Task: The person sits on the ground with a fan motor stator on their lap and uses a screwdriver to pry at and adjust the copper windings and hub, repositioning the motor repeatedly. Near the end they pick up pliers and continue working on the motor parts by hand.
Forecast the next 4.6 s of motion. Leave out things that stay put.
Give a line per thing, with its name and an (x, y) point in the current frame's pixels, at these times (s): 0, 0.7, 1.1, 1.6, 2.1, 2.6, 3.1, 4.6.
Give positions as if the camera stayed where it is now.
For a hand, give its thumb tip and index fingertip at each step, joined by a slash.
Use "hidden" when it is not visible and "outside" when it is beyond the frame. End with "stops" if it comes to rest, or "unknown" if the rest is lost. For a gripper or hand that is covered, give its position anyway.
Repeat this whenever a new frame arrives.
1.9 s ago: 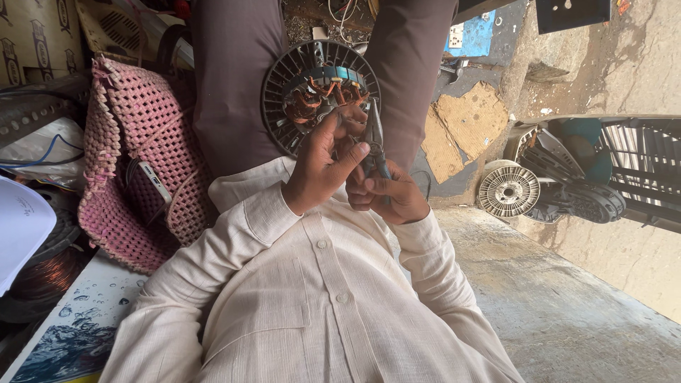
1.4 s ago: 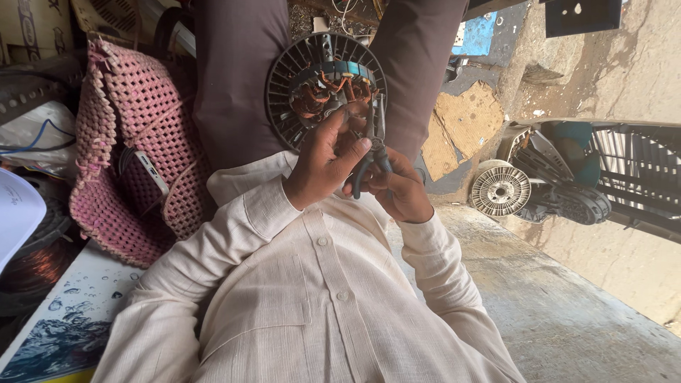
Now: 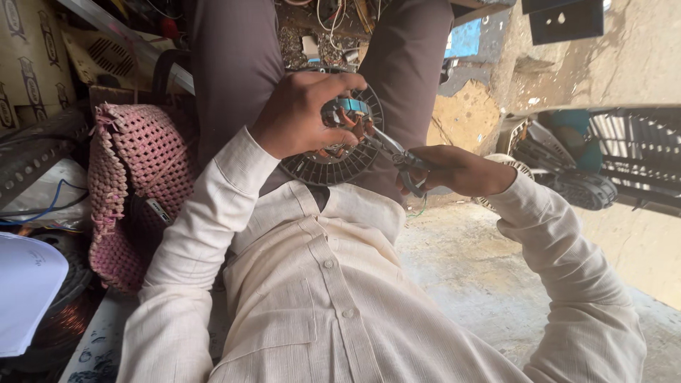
motor stator with copper windings and shaft: (343, 119) (339, 120) (339, 128) (342, 138) (351, 125) (359, 126) (370, 135) (362, 123)
needle-nose pliers: (402, 159) (410, 158) (420, 178) (418, 179) (394, 168) (387, 158) (393, 170) (374, 177)
left hand: (355, 143)/(360, 88) (354, 125)/(327, 90) (340, 121)/(325, 108) (359, 145)/(347, 122) (379, 117)/(360, 106) (382, 98)/(355, 106) (405, 110)/(362, 114) (348, 88)/(349, 105)
right hand: (427, 183)/(399, 168) (428, 182)/(405, 169) (428, 203)/(410, 194) (423, 206)/(403, 193) (407, 191)/(388, 180) (403, 191)/(377, 171) (402, 192)/(383, 187) (392, 229)/(382, 211)

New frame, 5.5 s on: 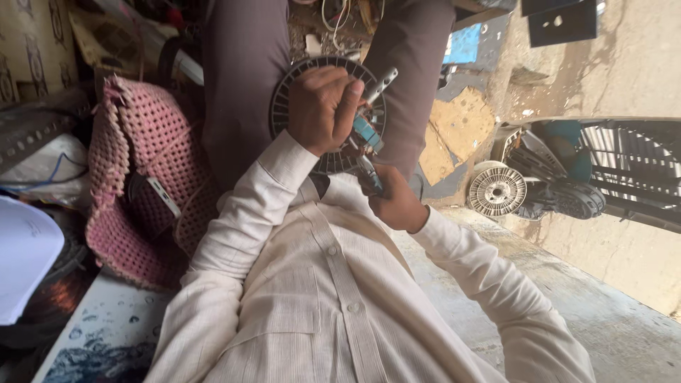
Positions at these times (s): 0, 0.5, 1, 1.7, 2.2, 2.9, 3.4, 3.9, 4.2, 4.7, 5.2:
motor stator with copper windings and shaft: (360, 126) (354, 113) (366, 123) (365, 117) (365, 115) (354, 110) (360, 114) (357, 110) (358, 114) (363, 117) (352, 122)
needle-nose pliers: (368, 170) (357, 185) (441, 73) outside (446, 82) (403, 163) (391, 167) (399, 154) (405, 148) (393, 144) (369, 166)
left hand: (359, 82)/(353, 101) (346, 59)/(341, 87) (378, 79)/(355, 95) (381, 83)/(358, 93) (389, 128)/(374, 89) (345, 80)/(340, 79) (370, 144)/(376, 115) (369, 130)/(365, 83) (367, 154)/(369, 89) (366, 157)/(373, 95) (361, 150)/(355, 105)
right hand: (372, 193)/(366, 185) (359, 210)/(356, 216) (440, 124)/(433, 101) outside (458, 138)/(433, 105) (420, 209)/(399, 183) (415, 210)/(397, 191) (430, 201)/(413, 184) (424, 174)/(416, 175) (425, 188)/(415, 179) (395, 213)/(374, 192)

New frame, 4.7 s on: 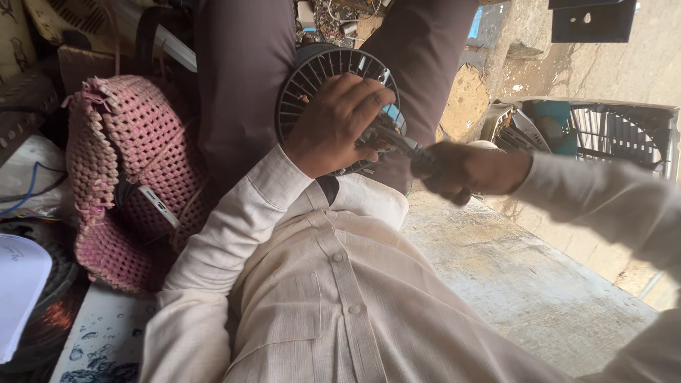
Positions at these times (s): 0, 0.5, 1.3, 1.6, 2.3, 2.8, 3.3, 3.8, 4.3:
motor stator with copper windings and shaft: (377, 119) (367, 127) (371, 127) (374, 125) (376, 104) (378, 96) (371, 122) (398, 116) (376, 120)
needle-nose pliers: (404, 145) (381, 171) (375, 151) (380, 146) (396, 111) (406, 99) (399, 139) (380, 152) (398, 159)
left hand: (377, 160)/(391, 99) (375, 157)/(372, 109) (382, 151)/(365, 97) (382, 154)/(371, 97) (421, 61)/(363, 74) (420, 39)/(371, 60) (402, 56)/(379, 90) (339, 61)/(340, 84) (406, 56)/(365, 85)
right hand: (437, 193)/(426, 183) (408, 221)/(387, 198) (404, 180)/(394, 164) (406, 171)/(400, 158) (429, 139)/(423, 128) (421, 127)/(423, 115) (409, 202)/(400, 177) (404, 224)/(387, 198) (417, 203)/(394, 182)

